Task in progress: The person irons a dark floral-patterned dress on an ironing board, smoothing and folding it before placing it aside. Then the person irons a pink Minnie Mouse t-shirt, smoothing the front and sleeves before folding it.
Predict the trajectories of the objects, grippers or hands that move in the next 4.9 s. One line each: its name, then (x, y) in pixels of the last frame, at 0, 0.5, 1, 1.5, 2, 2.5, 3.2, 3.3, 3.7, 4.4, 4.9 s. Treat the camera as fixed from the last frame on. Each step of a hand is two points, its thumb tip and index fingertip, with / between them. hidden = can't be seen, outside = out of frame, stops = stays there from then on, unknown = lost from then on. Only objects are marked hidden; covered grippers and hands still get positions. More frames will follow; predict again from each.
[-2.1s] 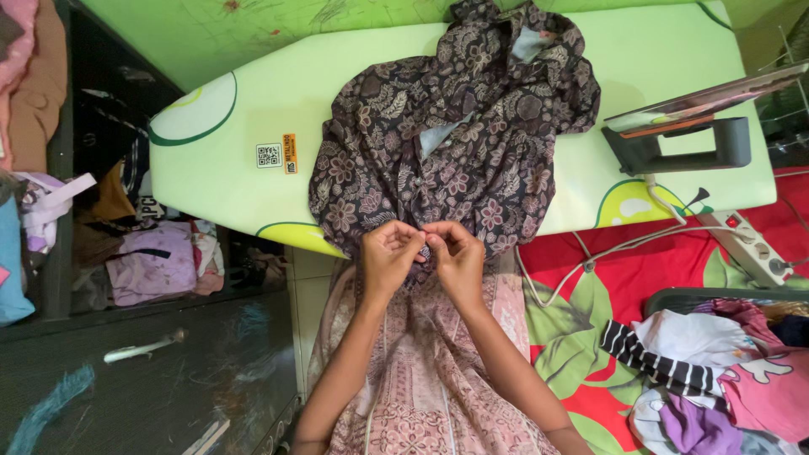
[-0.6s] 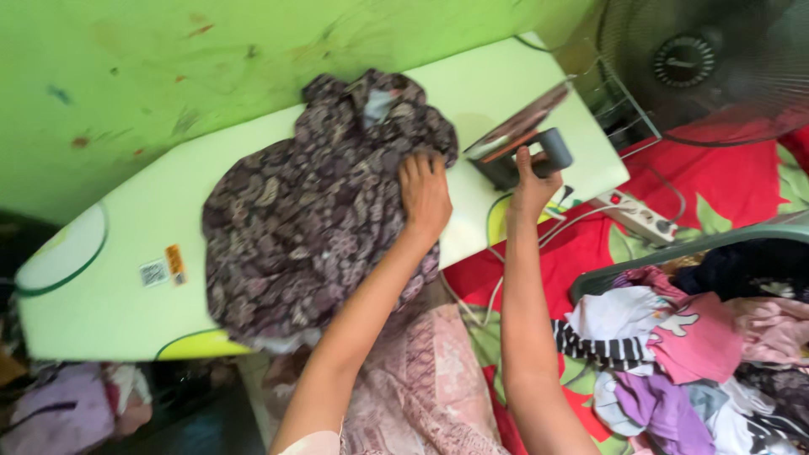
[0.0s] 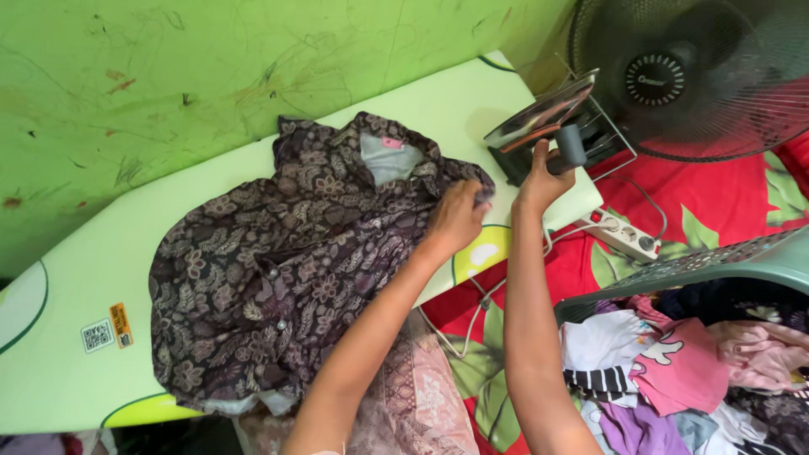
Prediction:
dark floral-patterned garment: (303, 259) (322, 247) (369, 194) (344, 202) (339, 215) (350, 200) (302, 217) (285, 230) (278, 222) (265, 254) (268, 248)
left hand: (488, 204)/(483, 192) (323, 147)/(291, 114) (372, 42)/(367, 36) (301, 238)/(277, 207) (194, 249)/(182, 236) (291, 259)/(283, 249) (106, 210)/(54, 184) (124, 251)/(101, 239) (294, 329)/(254, 323) (261, 304)/(254, 284) (458, 174)/(439, 166)
right hand: (543, 139)/(549, 155) (435, 189)/(466, 160) (502, 168)/(497, 157) (360, 290)/(372, 268) (303, 278)/(296, 263) (368, 256)/(366, 248) (156, 317)/(147, 272) (168, 328)/(152, 274) (383, 253)/(393, 231) (390, 252)/(403, 238) (461, 245)/(480, 247)

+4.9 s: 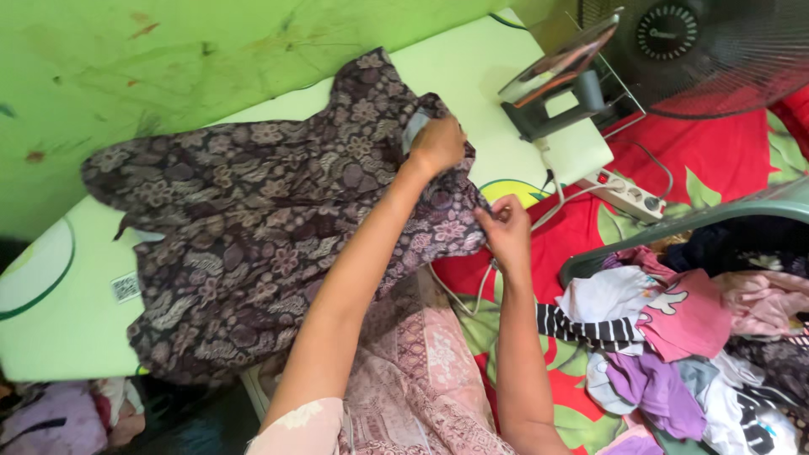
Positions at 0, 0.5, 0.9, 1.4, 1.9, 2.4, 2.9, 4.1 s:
dark floral-patterned garment: (284, 215) (287, 205) (287, 204) (288, 201) (293, 201) (294, 205) (291, 209) (308, 199)
left hand: (473, 140)/(454, 132) (482, 135)/(472, 133) (485, 96)/(473, 107) (484, 123)/(474, 113) (475, 190)/(470, 181) (483, 224)/(481, 202) (428, 130)/(412, 103) (487, 163)/(472, 136)
right hand: (477, 210)/(495, 212) (485, 227)/(489, 228) (506, 212)/(513, 207) (506, 218)/(506, 215) (501, 194)/(495, 182) (516, 202)/(515, 191) (506, 180)/(504, 163) (537, 97)/(552, 116)

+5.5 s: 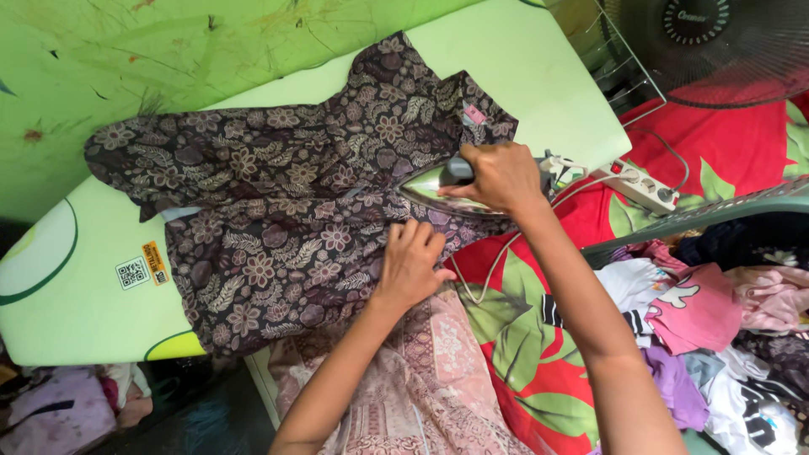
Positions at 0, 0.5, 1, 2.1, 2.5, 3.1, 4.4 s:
dark floral-patterned garment: (310, 196) (311, 197) (310, 195) (305, 192) (299, 193) (327, 196) (327, 196)
clothes iron with grey handle: (465, 187) (502, 204) (496, 208) (425, 159) (391, 130) (376, 134) (360, 127)
left hand: (453, 273)/(439, 249) (437, 268)/(440, 263) (390, 198)/(391, 190) (369, 192)/(363, 180) (338, 142)/(333, 142) (309, 119)/(300, 118) (309, 119)/(298, 120)
right hand: (440, 197)/(474, 165) (484, 219)/(496, 172) (475, 231)/(497, 195) (417, 152)/(454, 128) (377, 118)/(402, 94) (367, 124)/(391, 104) (353, 111)/(376, 91)

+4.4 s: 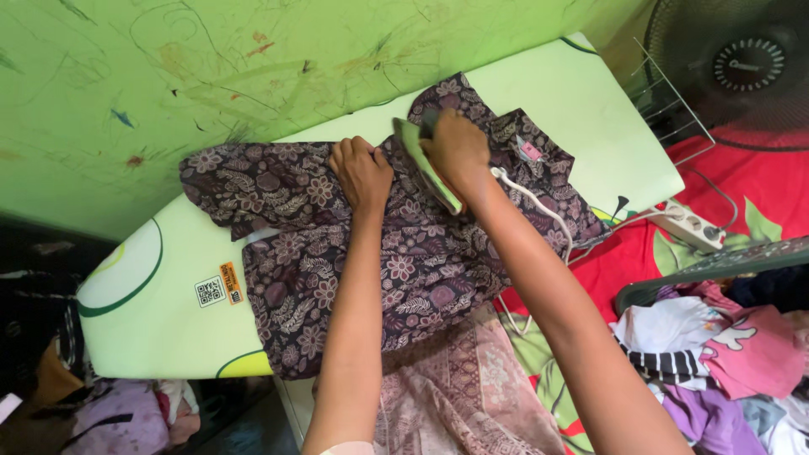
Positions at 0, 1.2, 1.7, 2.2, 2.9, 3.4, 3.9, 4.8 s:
dark floral-patterned garment: (389, 221) (396, 224) (363, 218) (380, 218) (390, 219) (372, 218) (375, 208) (429, 171)
clothes iron with grey handle: (430, 158) (438, 183) (527, 220) (520, 244) (666, 141) (656, 136) (648, 133) (648, 133)
left hand: (378, 149)/(369, 149) (392, 143)/(395, 137) (423, 170)/(423, 157) (436, 191)/(434, 168) (474, 162)/(480, 151) (484, 126)/(498, 102) (486, 67)/(482, 42) (340, 158)/(331, 158)
right hand: (423, 143)/(445, 125) (434, 163)/(453, 139) (530, 209)/(548, 187) (522, 240)/(538, 221) (688, 132)/(702, 136) (679, 147)/(688, 155) (580, 170)/(587, 172) (433, 186)/(431, 174)

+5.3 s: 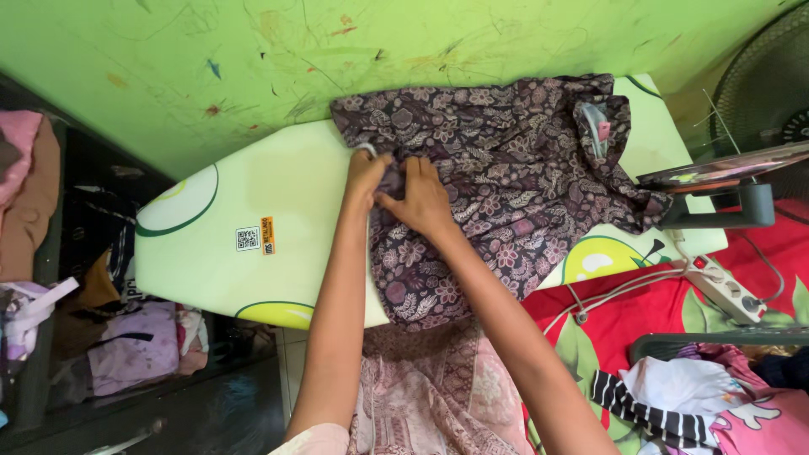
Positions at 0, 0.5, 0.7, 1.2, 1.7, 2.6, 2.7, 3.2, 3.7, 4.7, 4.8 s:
dark floral-patterned garment: (487, 190) (501, 181) (503, 185) (479, 187) (480, 188) (501, 189) (493, 190) (471, 191) (466, 210) (476, 199) (479, 198)
left hand: (390, 156)/(388, 156) (383, 164)/(372, 161) (389, 179)/(373, 161) (362, 187)/(352, 183) (326, 177)/(318, 168) (371, 224)/(390, 219) (372, 237)/(388, 228) (372, 251)/(361, 231) (357, 278)/(360, 256) (357, 228)/(367, 230) (366, 237)/(373, 239)
right hand: (382, 196)/(406, 168) (434, 187)/(433, 172) (447, 186)/(442, 171) (381, 210)/(384, 183) (401, 203)/(405, 191) (445, 179)/(438, 169) (413, 186)/(407, 154) (529, 248)/(547, 236) (546, 311)/(536, 297) (409, 196)/(403, 188) (403, 198)/(398, 190)

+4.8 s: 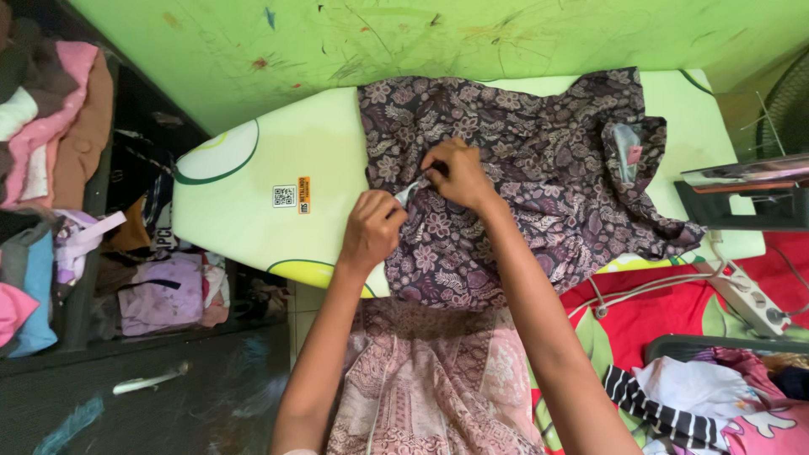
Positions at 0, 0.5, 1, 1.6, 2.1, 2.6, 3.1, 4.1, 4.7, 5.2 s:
dark floral-patterned garment: (512, 183) (510, 182) (511, 185) (512, 187) (505, 188) (503, 195) (495, 181) (499, 189) (499, 195) (488, 194)
left hand: (395, 212)/(401, 215) (397, 218)/(400, 219) (395, 213)/(404, 215) (390, 178)/(385, 184) (359, 169)/(369, 183) (348, 154)/(336, 143) (358, 69)/(344, 62) (367, 156)/(357, 158) (370, 193)/(366, 172) (366, 211)/(358, 197)
right hand: (433, 177)/(429, 169) (437, 176)/(432, 160) (434, 166)/(431, 158) (413, 148)/(413, 147) (421, 182)/(411, 183) (487, 141)/(480, 133) (502, 72)/(511, 64) (534, 170)/(535, 161) (589, 175)/(588, 161) (606, 184)/(616, 173)

